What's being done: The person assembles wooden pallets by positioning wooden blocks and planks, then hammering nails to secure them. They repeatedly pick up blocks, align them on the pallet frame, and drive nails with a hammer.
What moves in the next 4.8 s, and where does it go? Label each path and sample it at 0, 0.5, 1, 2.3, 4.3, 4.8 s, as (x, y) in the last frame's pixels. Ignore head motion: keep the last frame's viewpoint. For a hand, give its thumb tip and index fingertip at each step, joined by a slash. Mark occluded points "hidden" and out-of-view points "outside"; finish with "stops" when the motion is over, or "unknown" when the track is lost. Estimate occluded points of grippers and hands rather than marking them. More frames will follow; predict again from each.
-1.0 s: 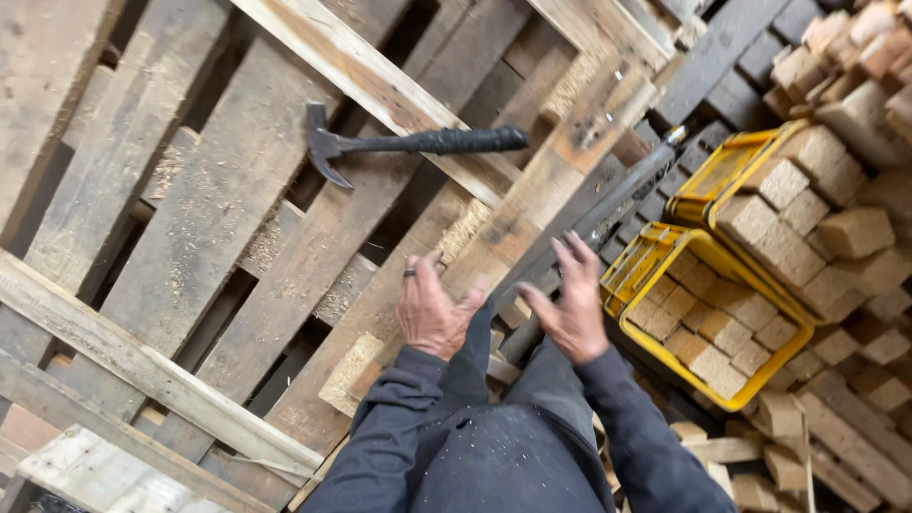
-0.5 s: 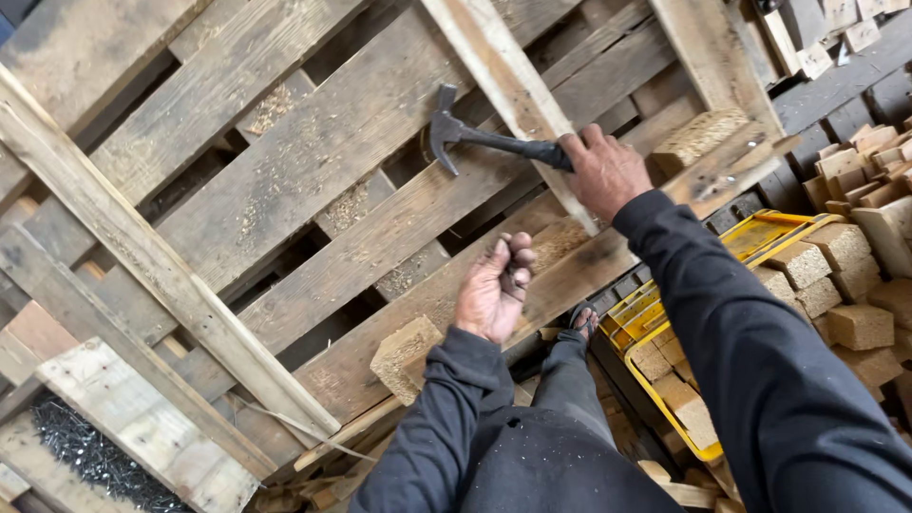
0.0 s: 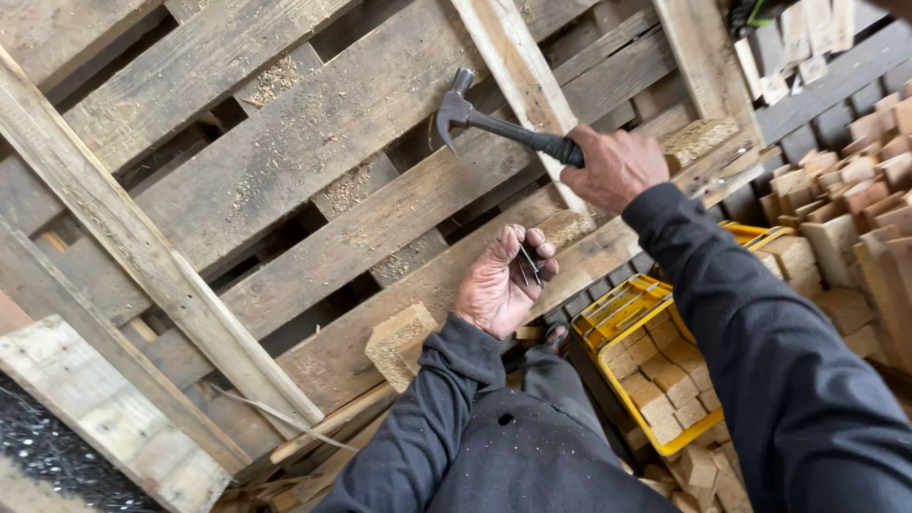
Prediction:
claw hammer with black handle: (510, 131) outside (691, 381) (905, 487) (809, 320) (832, 336)
handful of steel nails: (529, 262) (543, 339) (550, 262) (535, 231) (518, 256) (520, 261)
left hand: (504, 237)/(518, 242) (528, 323)/(539, 331) (570, 260)/(569, 258) (543, 226)/(539, 213) (521, 257)/(515, 245) (524, 260)/(525, 247)
right hand: (579, 173)/(585, 155) (814, 485)/(783, 454) (663, 424)/(661, 421) (718, 460)/(691, 432) (719, 388)/(708, 399) (760, 401)/(732, 393)

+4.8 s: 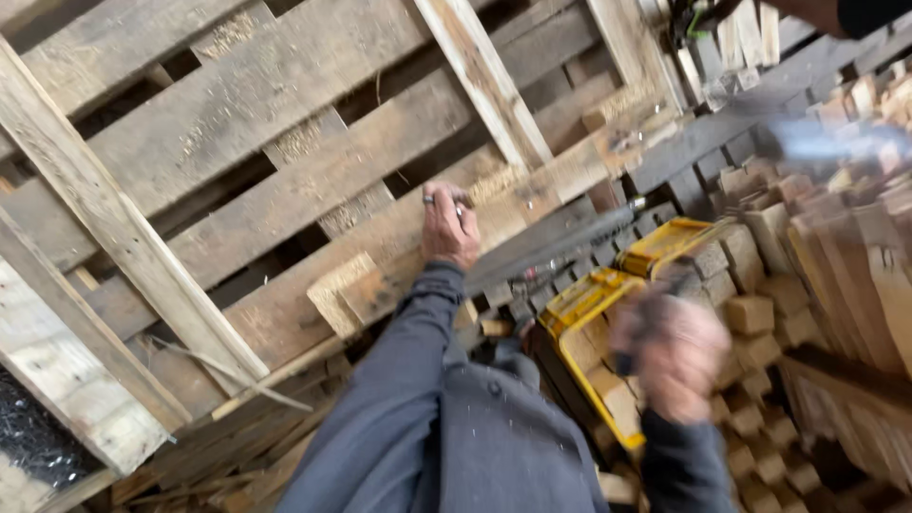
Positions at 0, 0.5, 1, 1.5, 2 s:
claw hammer with black handle: (712, 235) (627, 250) (588, 247) (551, 250) (544, 266)
handful of steel nails: (459, 207) (456, 203) (451, 193) (448, 221) (471, 236)
left hand: (463, 206)/(462, 192) (462, 199)/(451, 183) (445, 188)/(449, 180) (437, 195)/(447, 185) (455, 205)/(466, 216)
right hand: (663, 309)/(645, 313) (602, 298)/(593, 315) (576, 288)/(564, 307) (548, 290)/(540, 309) (539, 306)/(532, 324)

